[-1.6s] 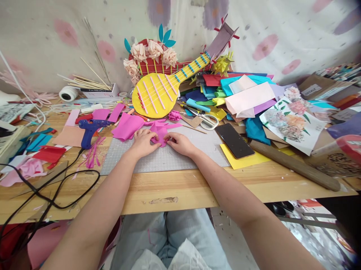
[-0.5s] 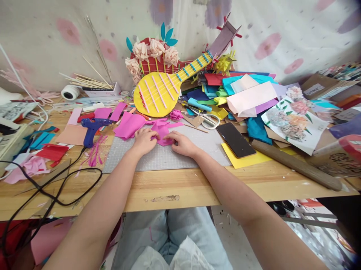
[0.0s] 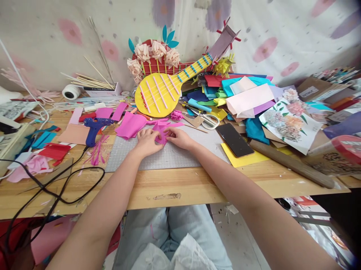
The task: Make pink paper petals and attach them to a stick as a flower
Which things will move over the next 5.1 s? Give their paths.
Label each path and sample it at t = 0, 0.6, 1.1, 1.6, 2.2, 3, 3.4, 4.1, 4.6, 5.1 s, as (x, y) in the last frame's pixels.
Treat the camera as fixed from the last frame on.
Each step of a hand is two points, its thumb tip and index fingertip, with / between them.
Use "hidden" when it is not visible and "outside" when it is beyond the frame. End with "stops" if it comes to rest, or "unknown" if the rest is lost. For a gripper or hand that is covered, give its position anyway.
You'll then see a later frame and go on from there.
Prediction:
pink paper piece folded into a strip: (162, 134) (160, 136) (162, 134) (162, 134) (162, 134) (162, 135) (159, 135) (158, 131) (169, 136) (169, 139)
left hand: (163, 145)/(161, 140) (163, 145)/(161, 140) (164, 140)/(160, 139) (165, 143)/(160, 140) (166, 143)/(160, 139) (158, 138)/(159, 137) (149, 138)/(158, 129) (146, 136)/(148, 126) (149, 138)/(153, 125) (158, 138)/(163, 133)
right hand: (167, 138)/(163, 133) (167, 139)/(163, 132) (167, 139)/(163, 133) (167, 138)/(165, 130) (169, 139)/(164, 136) (168, 138)/(163, 137) (162, 145)/(161, 139) (165, 139)/(162, 132) (175, 126)/(171, 125) (174, 126)/(171, 125)

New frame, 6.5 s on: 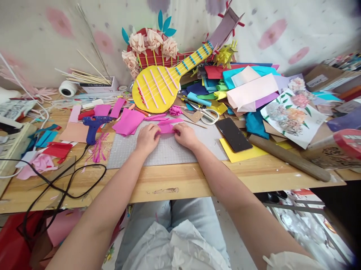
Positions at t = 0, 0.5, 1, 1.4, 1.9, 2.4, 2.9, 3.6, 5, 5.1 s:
pink paper piece folded into a strip: (166, 127) (165, 128) (165, 128) (165, 129) (165, 129) (166, 127) (166, 129) (166, 129) (166, 119) (166, 119)
left hand: (159, 135)/(161, 132) (160, 134)/(160, 134) (160, 133)/(157, 127) (160, 134)/(157, 126) (160, 133)/(162, 133) (165, 133)/(163, 133) (159, 135)/(163, 133) (159, 132)/(155, 127) (174, 131)/(170, 116) (176, 134)/(172, 117)
right hand: (177, 134)/(172, 133) (172, 132)/(171, 127) (172, 132)/(172, 127) (173, 132)/(173, 128) (173, 131)/(171, 131) (168, 132)/(171, 130) (177, 132)/(173, 130) (177, 132)/(175, 129) (175, 131)/(170, 124) (176, 129)/(172, 122)

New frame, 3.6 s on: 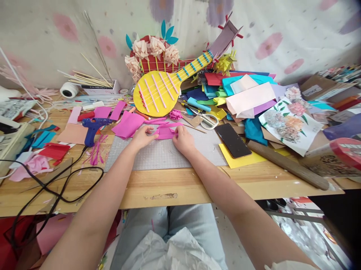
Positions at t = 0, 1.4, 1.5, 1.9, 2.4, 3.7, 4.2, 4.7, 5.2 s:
pink paper piece folded into a strip: (165, 133) (166, 123) (166, 123) (169, 125) (166, 134) stops
left hand: (159, 136)/(154, 130) (174, 135)/(170, 121) (176, 138)/(172, 122) (166, 142)/(169, 128) (155, 137)/(156, 126) (159, 136)/(156, 128) (159, 136)/(156, 128) (161, 136)/(161, 136) (163, 137)/(161, 136)
right hand: (176, 136)/(175, 133) (175, 135)/(170, 128) (176, 133)/(172, 126) (180, 128)/(179, 125) (179, 136)/(175, 135) (173, 136)/(173, 132) stops

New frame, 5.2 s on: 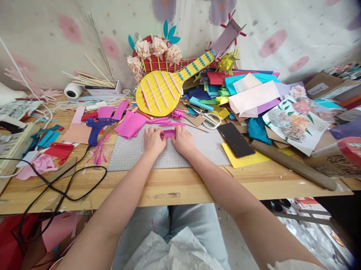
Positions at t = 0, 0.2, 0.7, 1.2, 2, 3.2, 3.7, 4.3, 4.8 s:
left hand: (166, 136)/(163, 135) (161, 137)/(164, 135) (156, 133)/(158, 126) (165, 128)/(162, 130) (164, 132)/(165, 132) (159, 127)/(155, 122) (163, 127)/(164, 129) (160, 126)/(163, 130) (168, 131)/(164, 130)
right hand: (174, 135)/(175, 131) (178, 134)/(176, 132) (178, 135)/(177, 130) (177, 135)/(176, 133) (174, 134)/(172, 130) (171, 136)/(171, 131) (167, 135)/(171, 132) (166, 137)/(171, 133) (166, 138)/(171, 135)

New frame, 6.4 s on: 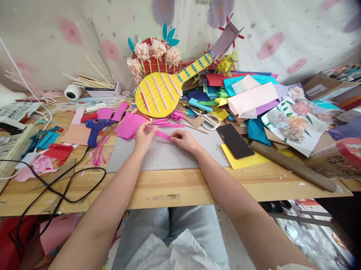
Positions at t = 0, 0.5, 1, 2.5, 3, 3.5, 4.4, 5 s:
pink paper piece folded into a strip: (162, 136) (165, 136) (165, 136) (165, 135) (166, 134) (169, 128) (164, 130) (164, 130)
pink rectangular paper sheet: (129, 125) (129, 125) (129, 125) (129, 125) (129, 125) (129, 125) (132, 122) (162, 130)
left hand: (158, 128)/(155, 123) (161, 135)/(162, 137) (160, 134)/(160, 136) (157, 136)/(156, 130) (160, 135)/(154, 130) unknown
right hand: (170, 138)/(170, 141) (172, 136)/(170, 137) (174, 132)/(172, 129) (175, 134)/(175, 135) (176, 131)/(178, 127) (183, 127)/(186, 124) (180, 130)/(181, 128) (179, 128)/(180, 122)

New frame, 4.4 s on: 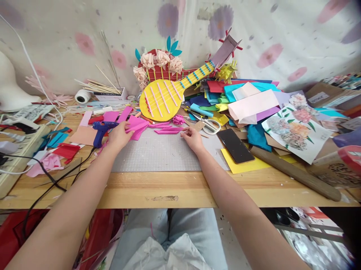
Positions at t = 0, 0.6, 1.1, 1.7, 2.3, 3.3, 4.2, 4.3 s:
pink rectangular paper sheet: (136, 124) (163, 133) (166, 129) (165, 140) (162, 140) stops
left hand: (133, 132)/(130, 125) (157, 128)/(156, 131) (156, 129)/(156, 125) (156, 144)/(158, 136) (153, 140)/(146, 124) (151, 139)/(156, 135) (164, 143)/(158, 139) (161, 142)/(158, 139)
right hand: (181, 134)/(182, 132) (180, 132)/(181, 125) (176, 136)/(180, 121) (175, 143)/(175, 144) (173, 138)/(175, 132) (174, 138)/(175, 132) (168, 140)/(167, 130) (170, 140)/(168, 130)

